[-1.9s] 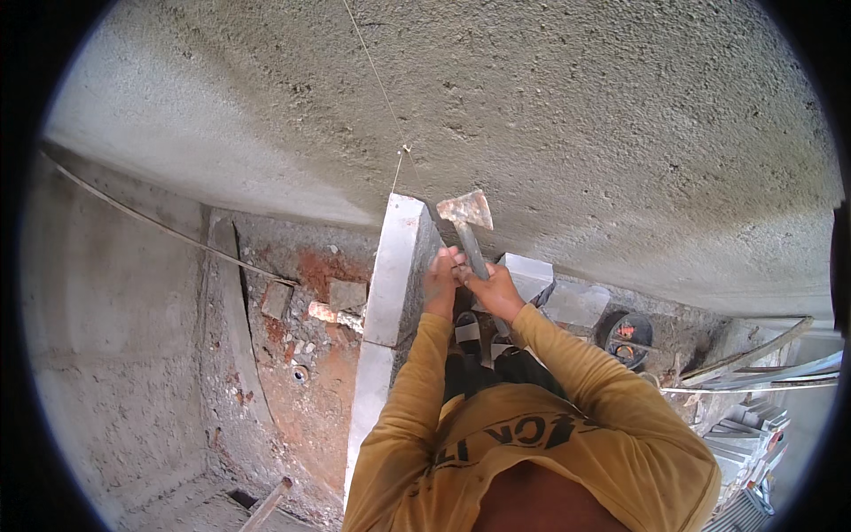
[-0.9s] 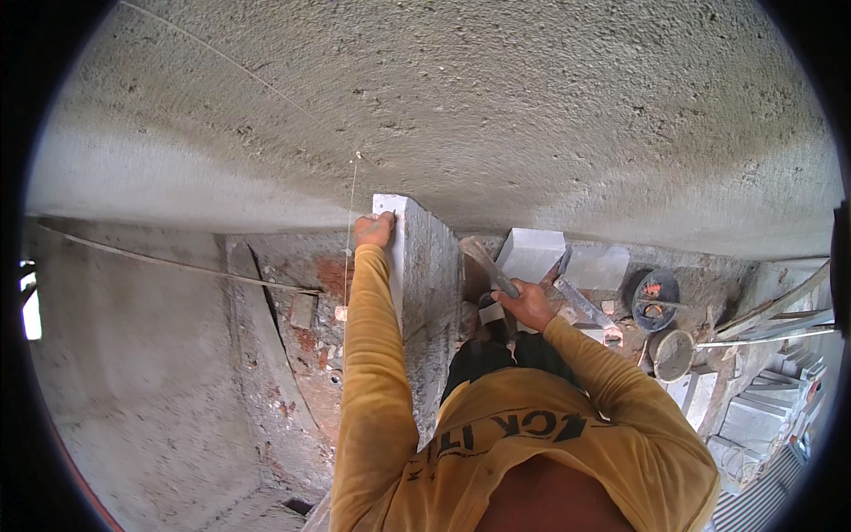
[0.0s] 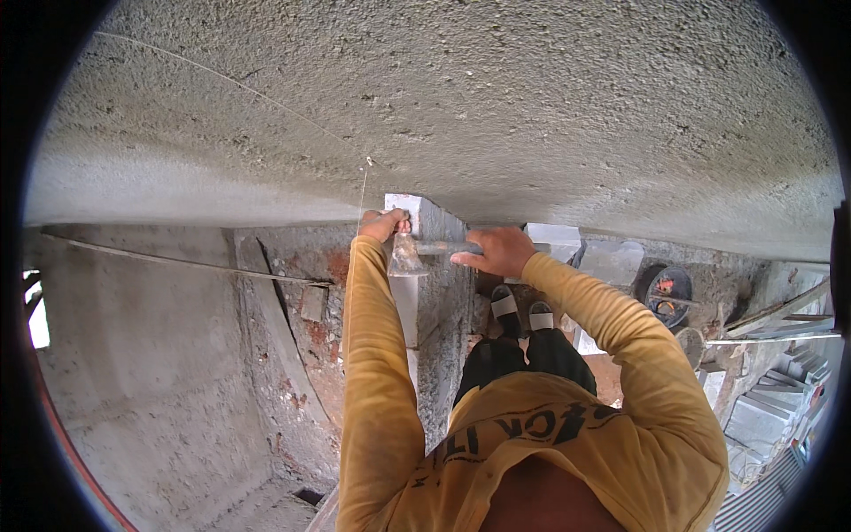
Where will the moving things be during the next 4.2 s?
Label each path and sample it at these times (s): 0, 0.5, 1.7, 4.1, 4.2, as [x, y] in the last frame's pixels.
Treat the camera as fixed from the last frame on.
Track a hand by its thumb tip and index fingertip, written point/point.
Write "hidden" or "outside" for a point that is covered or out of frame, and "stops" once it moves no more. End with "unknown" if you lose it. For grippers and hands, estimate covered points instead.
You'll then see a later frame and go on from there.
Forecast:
hatchet with grey handle: [431, 249] [434, 261] [437, 268] [426, 298] [428, 295]
left hand: [404, 214]/[401, 220] [409, 216]/[408, 221] [373, 213]/[377, 225] [410, 272]/[397, 272] [406, 274]/[396, 276]
right hand: [457, 262]/[478, 248] [456, 269]/[479, 254] [459, 272]/[482, 252] [449, 284]/[474, 264] [448, 284]/[473, 264]

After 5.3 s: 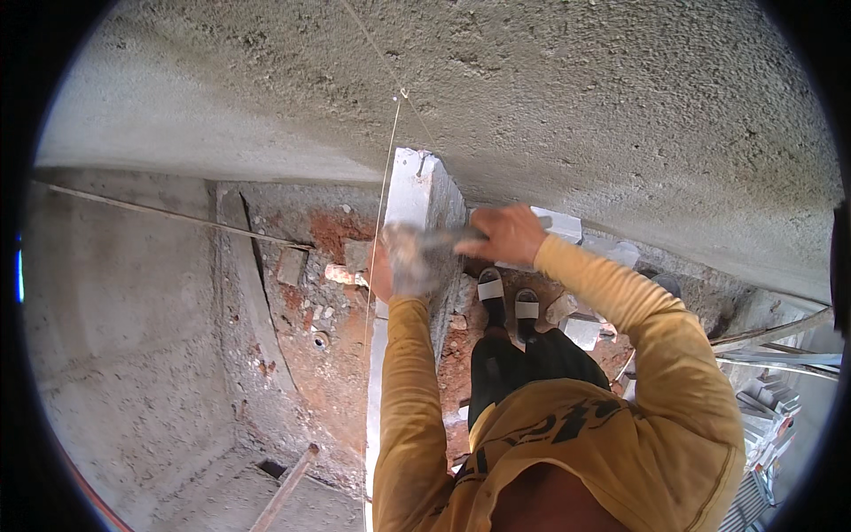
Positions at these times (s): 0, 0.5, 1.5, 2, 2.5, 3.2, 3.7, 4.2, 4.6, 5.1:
hatchet with grey handle: [433, 242] [440, 202] [439, 177] [430, 222] [442, 180] [441, 177] [453, 194] [604, 357] [573, 416] [590, 439]
left hand: [396, 229]/[385, 232] [394, 238]/[379, 239] [398, 237]/[382, 245] [400, 232]/[383, 237] [396, 234]/[383, 239] [396, 232]/[384, 242] [395, 232]/[381, 241] [428, 171]/[407, 155] [410, 151]/[402, 137] [454, 271]/[447, 256]
right hand: [459, 243]/[485, 229] [462, 227]/[489, 217] [463, 202]/[491, 195] [460, 222]/[485, 210] [461, 210]/[490, 203] [462, 197]/[488, 190] [481, 213]/[503, 206] [602, 364]/[607, 376] [567, 423]/[559, 437] [570, 454]/[567, 455]

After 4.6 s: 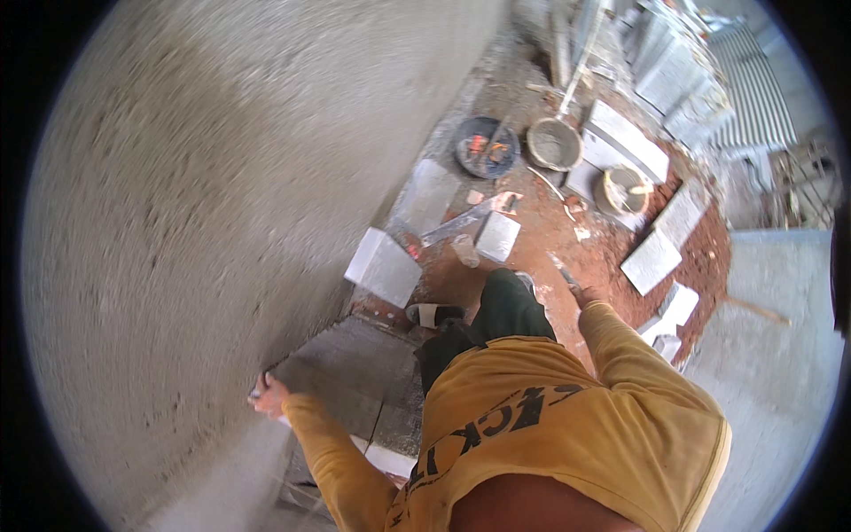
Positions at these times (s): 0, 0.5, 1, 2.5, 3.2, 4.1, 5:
hatchet with grey handle: [566, 277] [597, 264] [603, 254] [585, 155] [585, 155] [585, 155] hidden
masonry trowel with pale handle: [628, 193] [628, 193] [628, 193] [638, 191] [555, 155] [551, 160] [564, 143]
left hand: [266, 376]/[256, 377] [376, 367]/[363, 367] [387, 348]/[386, 348] [521, 315]/[509, 322] [526, 320]/[512, 322] [524, 318]/[512, 323] [535, 298]/[523, 310]
right hand: [569, 287]/[586, 295] [604, 291]/[608, 291] [605, 273]/[599, 274] [655, 215]/[656, 211] [567, 166]/[568, 165] [568, 170]/[566, 170] [595, 157]/[592, 159]

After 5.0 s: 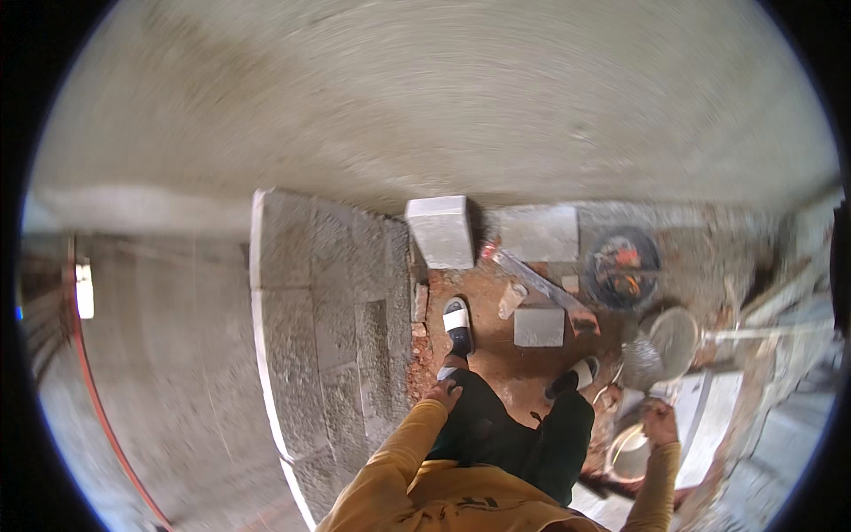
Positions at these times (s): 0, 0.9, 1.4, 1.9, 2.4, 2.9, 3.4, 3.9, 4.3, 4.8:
masonry trowel with pale handle: [644, 364] [292, 185] [279, 199] [256, 208] [263, 204] [253, 214] [261, 210] [254, 210] [249, 211] [259, 213]
left hand: [461, 389]/[450, 381] [381, 422]/[385, 426] [368, 377]/[372, 383] [374, 373]/[378, 374] [385, 384]/[388, 384] [374, 377]/[380, 378] [383, 389]/[388, 390] [373, 387]/[380, 389] [384, 386]/[389, 387] [386, 386]/[392, 388]
right hand: [645, 411]/[642, 407] [325, 205]/[327, 189] [308, 215]/[323, 206] [283, 210]/[301, 203] [292, 207]/[311, 207] [286, 214]/[303, 210] [291, 214]/[310, 214] [285, 210]/[304, 209] [282, 211]/[301, 210] [291, 213]/[309, 215]

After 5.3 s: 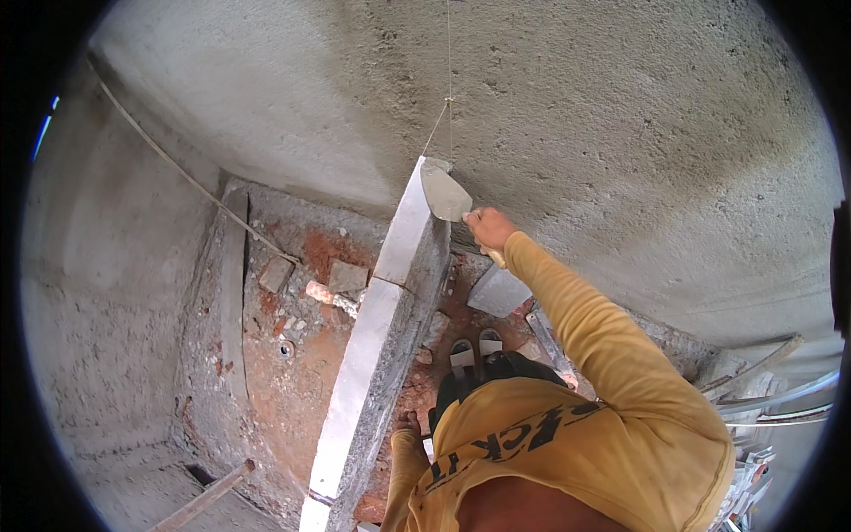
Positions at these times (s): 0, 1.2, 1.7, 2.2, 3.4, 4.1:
masonry trowel with pale handle: [447, 194] [457, 216] [455, 215] [448, 242] [457, 191] [449, 190]
left hand: [411, 412]/[410, 414] [398, 412]/[399, 415] [381, 422]/[377, 425] [389, 447]/[384, 447] [398, 413]/[399, 414] [399, 401]/[398, 404]
right hand: [465, 215]/[471, 226] [480, 243]/[485, 254] [467, 245]/[466, 260] [455, 263]/[449, 279] [475, 210]/[485, 211] [469, 214]/[480, 216]

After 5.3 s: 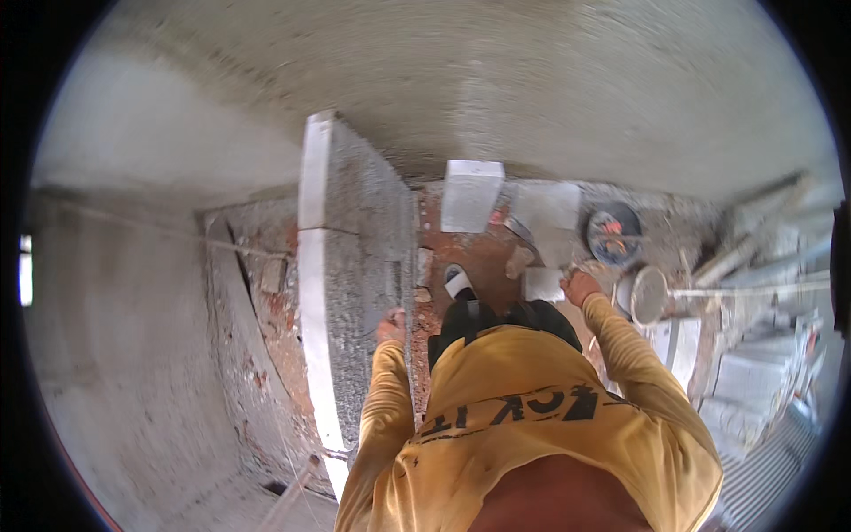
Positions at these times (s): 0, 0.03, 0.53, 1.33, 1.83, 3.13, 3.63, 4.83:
masonry trowel with pale handle: [556, 250] [571, 264] [623, 398] [627, 364] [644, 369] [597, 431] [645, 422] [545, 218]
mortar bucket with yellow handle: hidden hidden [638, 375] [638, 375] [638, 375] [638, 375] [638, 375] [594, 260]
left hand: [405, 314]/[399, 316] [405, 309]/[399, 311] [415, 359]/[411, 358] [416, 320]/[407, 324] [467, 314]/[457, 313] [515, 284]/[508, 279] [616, 363]/[602, 364] [465, 189]/[471, 226]
right hand: [554, 288]/[561, 280] [570, 299]/[578, 291] [598, 416]/[603, 416] [609, 396]/[614, 380] [623, 387]/[630, 388] [584, 429]/[578, 437] [630, 431]/[630, 434] [560, 263]/[559, 232]

